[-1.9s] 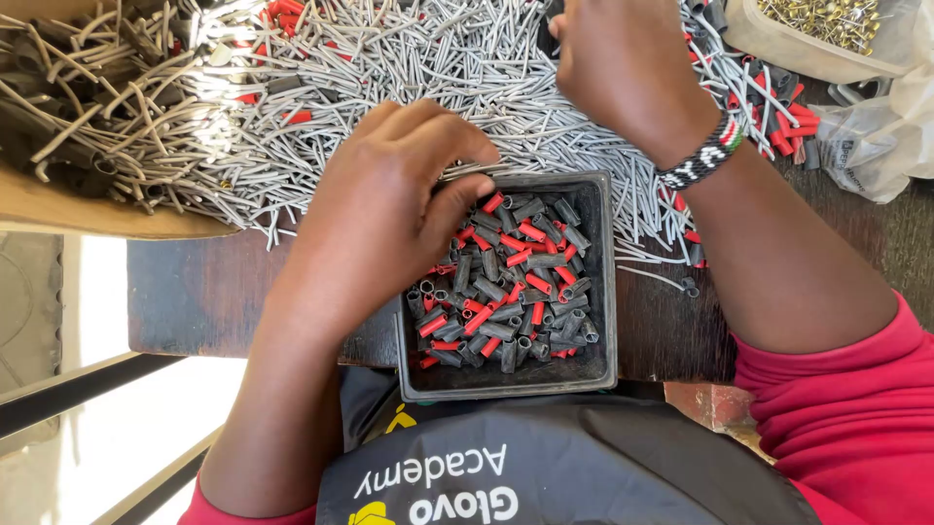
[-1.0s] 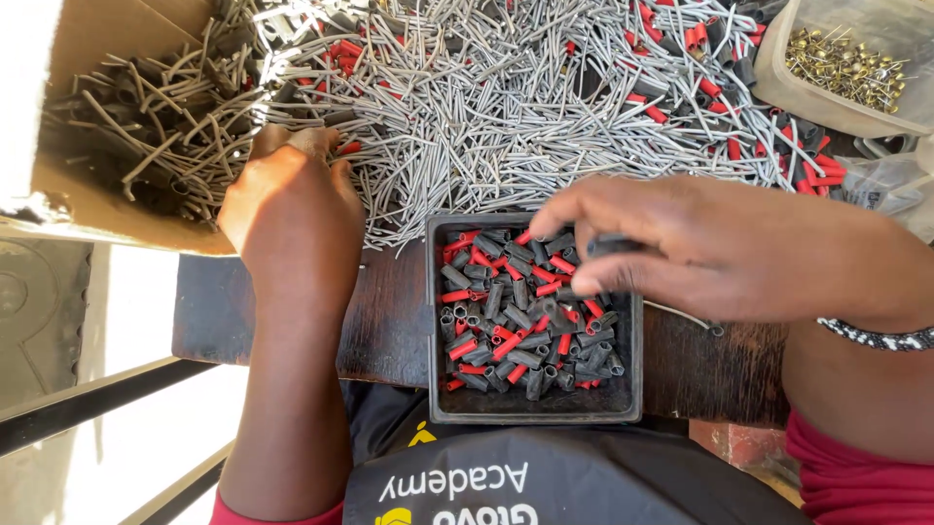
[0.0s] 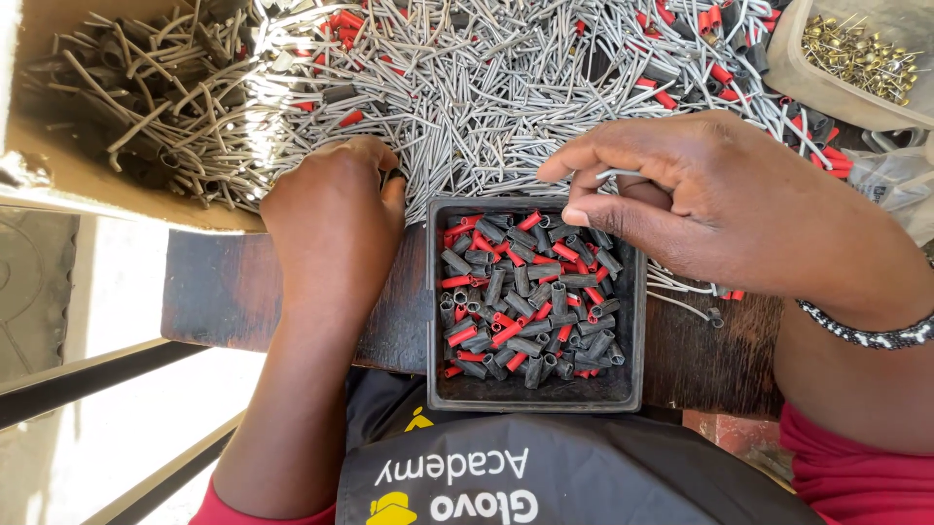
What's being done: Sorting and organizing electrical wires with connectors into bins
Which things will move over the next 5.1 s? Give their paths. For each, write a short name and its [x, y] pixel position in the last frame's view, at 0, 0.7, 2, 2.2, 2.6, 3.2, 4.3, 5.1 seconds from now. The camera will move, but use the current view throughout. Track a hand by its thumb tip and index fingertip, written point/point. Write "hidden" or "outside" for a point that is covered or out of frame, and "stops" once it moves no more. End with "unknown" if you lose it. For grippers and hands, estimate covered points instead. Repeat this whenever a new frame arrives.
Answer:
short grey wire: [620, 174] [637, 103] hidden hidden [831, 198] [795, 90] [681, 34] outside
black connector sleeve: [395, 176] [393, 151] [520, 207] [522, 204] hidden hidden hidden hidden
red connector sleeve: hidden hidden [810, 173] [814, 197] [763, 180] hidden hidden hidden
left hand: [394, 186]/[386, 169] [387, 156]/[392, 153] [564, 211]/[573, 196] [569, 204]/[576, 196] [661, 199]/[652, 170] [585, 254]/[593, 230] [548, 108]/[546, 56] [525, 118]/[552, 98]
right hand: [582, 213]/[549, 179] [575, 122]/[570, 112] [805, 188]/[812, 171] [809, 197]/[818, 184] [752, 194]/[759, 178] [753, 87]/[743, 73] [702, 30]/[701, 37] outside

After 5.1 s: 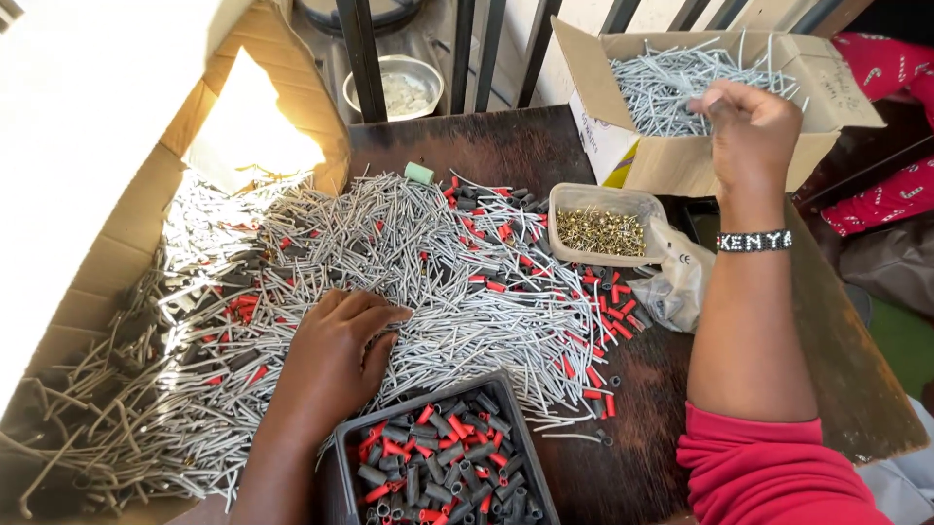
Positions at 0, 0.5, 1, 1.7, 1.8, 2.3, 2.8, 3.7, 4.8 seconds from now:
short grey wire: [700, 105] [720, 100] hidden hidden hidden hidden hidden hidden hidden
small bunch of grey wires: hidden hidden [391, 297] [400, 305] [407, 304] [406, 314] [408, 282] [418, 284] [568, 151]
left hand: [394, 335]/[410, 315] [385, 326]/[404, 319] [361, 308]/[373, 299] [392, 315]/[386, 288] [382, 318]/[383, 288] [379, 327]/[386, 292] [397, 324]/[375, 310] [388, 311]/[388, 307] [374, 319]/[369, 295]
right hand: [709, 100]/[699, 94] [723, 105]/[752, 81] [620, 142]/[617, 160] [403, 302]/[410, 299] [409, 301]/[414, 299] [408, 325]/[398, 311] [398, 289]/[420, 284] [410, 275]/[412, 277] [582, 132]/[553, 130]

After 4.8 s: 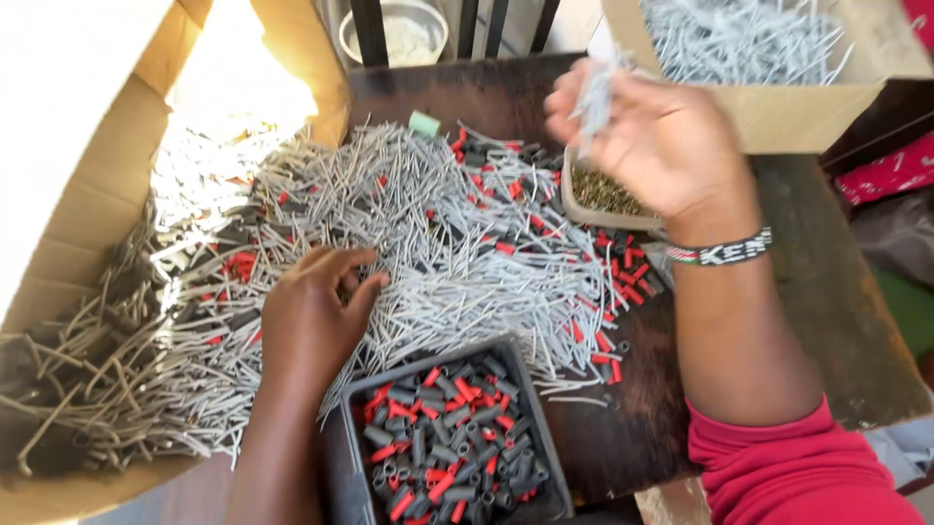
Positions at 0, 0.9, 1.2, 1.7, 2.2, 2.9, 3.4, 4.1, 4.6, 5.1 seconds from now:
bundle of grey wires: hidden hidden hidden hidden [408, 270] [415, 264] [405, 266] [336, 243] [327, 242] [330, 251]
left hand: [383, 279]/[376, 254] [386, 290]/[394, 295] [397, 292]/[394, 291] [391, 284]/[393, 286] [420, 286]/[408, 253] [414, 277]/[425, 240] [411, 285]/[425, 262] [322, 236]/[338, 217] [310, 236]/[326, 217] [314, 239]/[330, 224]
right hand: [613, 77]/[579, 75] [667, 151]/[639, 157] [437, 293]/[433, 281] [450, 284]/[450, 275] [437, 263]/[432, 264] [427, 272]/[420, 280] [422, 285]/[392, 263] [417, 284]/[417, 272] [425, 313]/[421, 296] [438, 286]/[440, 291]

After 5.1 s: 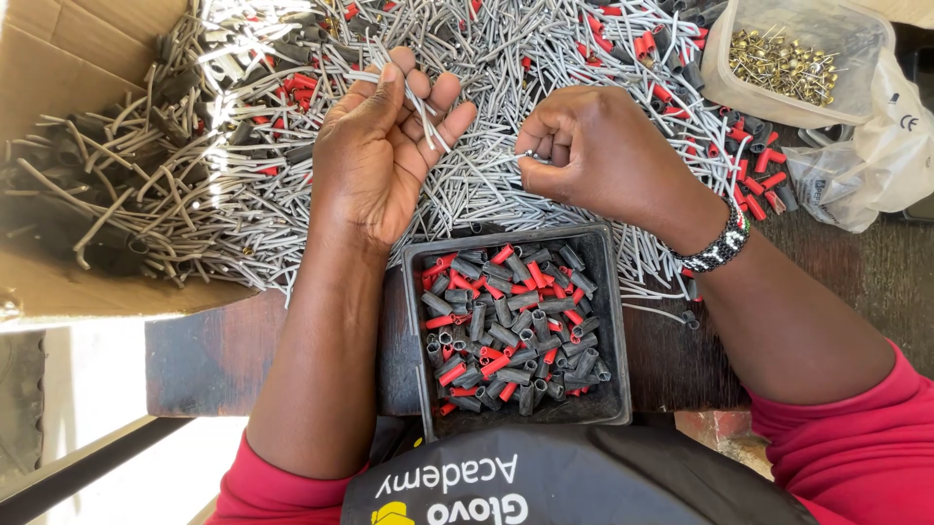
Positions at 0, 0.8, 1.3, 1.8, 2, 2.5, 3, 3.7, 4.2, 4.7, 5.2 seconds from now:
bundle of grey wires: [407, 93] [459, 122] [417, 99] [380, 128] [409, 139] [433, 135] [451, 135] [508, 37] [567, 94] outside hidden
left hand: [392, 72]/[410, 58] [460, 87]/[453, 117] [407, 87]/[433, 82] [327, 41]/[355, 90] [345, 51]/[375, 92] [373, 58]/[412, 95] [407, 72]/[446, 92] [539, 25]/[524, 85] [545, 98]/[580, 30] [369, 111]/[338, 84] [367, 119]/[363, 96]
right hand: [529, 161]/[531, 167] [456, 111]/[452, 115] [514, 91]/[510, 93] [490, 154]/[496, 148] [505, 117]/[517, 122] [507, 44]/[528, 51] [469, 90]/[451, 73] [538, 50]/[473, 62] [553, 61]/[556, 79] outside outside

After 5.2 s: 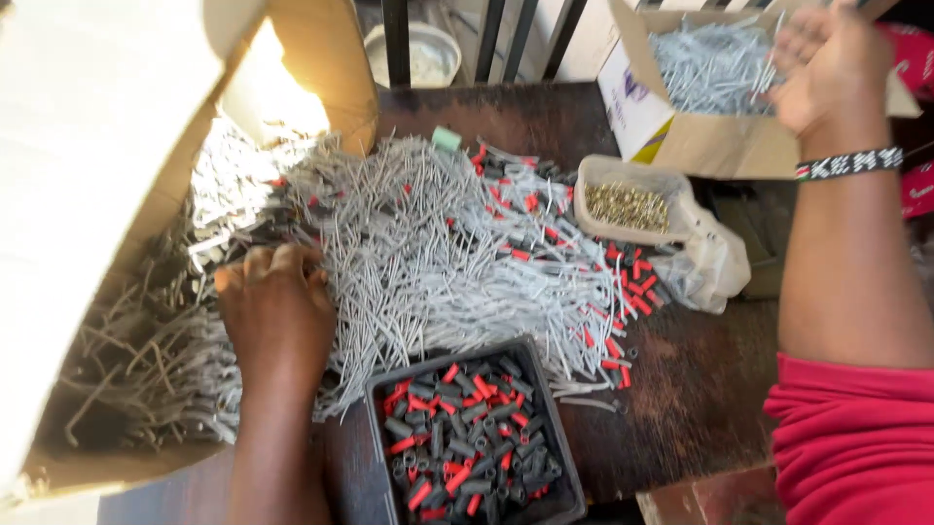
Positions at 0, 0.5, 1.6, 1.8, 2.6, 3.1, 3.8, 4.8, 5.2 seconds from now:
left hand: [317, 278]/[313, 261] [329, 261]/[318, 249] [343, 252]/[334, 239] [358, 257]/[345, 239] [374, 262]/[372, 252] [378, 266]/[374, 252] [383, 267]/[379, 255] [407, 259]/[405, 243] [374, 250]/[387, 232]
right hand: outside/[804, 26] [688, 128]/[697, 131] [542, 208]/[539, 212] [546, 210]/[534, 212] [440, 232]/[443, 226] [435, 227]/[438, 234] [430, 230]/[441, 235] [442, 226]/[425, 222] [427, 228]/[425, 231]

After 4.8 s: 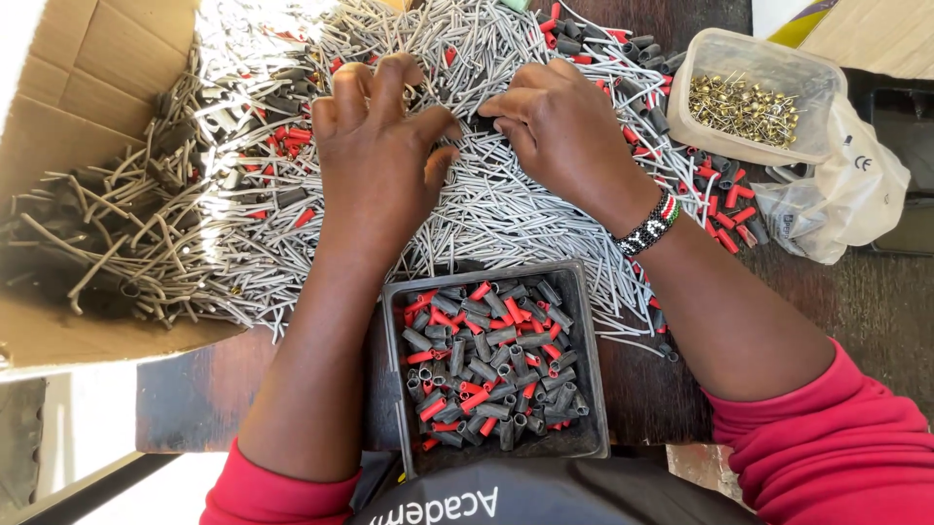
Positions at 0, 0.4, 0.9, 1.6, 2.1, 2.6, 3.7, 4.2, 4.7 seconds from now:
left hand: [454, 155]/[453, 134] [415, 139]/[431, 118] [407, 136]/[428, 118] [402, 138]/[423, 119] [406, 136]/[425, 115] [410, 136]/[424, 111] [439, 124]/[454, 135] [476, 165]/[470, 118] [475, 168]/[471, 124]
right hand: [501, 117]/[480, 110] [481, 119]/[478, 121] [473, 122]/[464, 125] [489, 121]/[478, 133] [483, 141]/[471, 144] [692, 29]/[655, 33] [561, 92]/[554, 94] [530, 114]/[545, 109] [612, 31]/[602, 35]

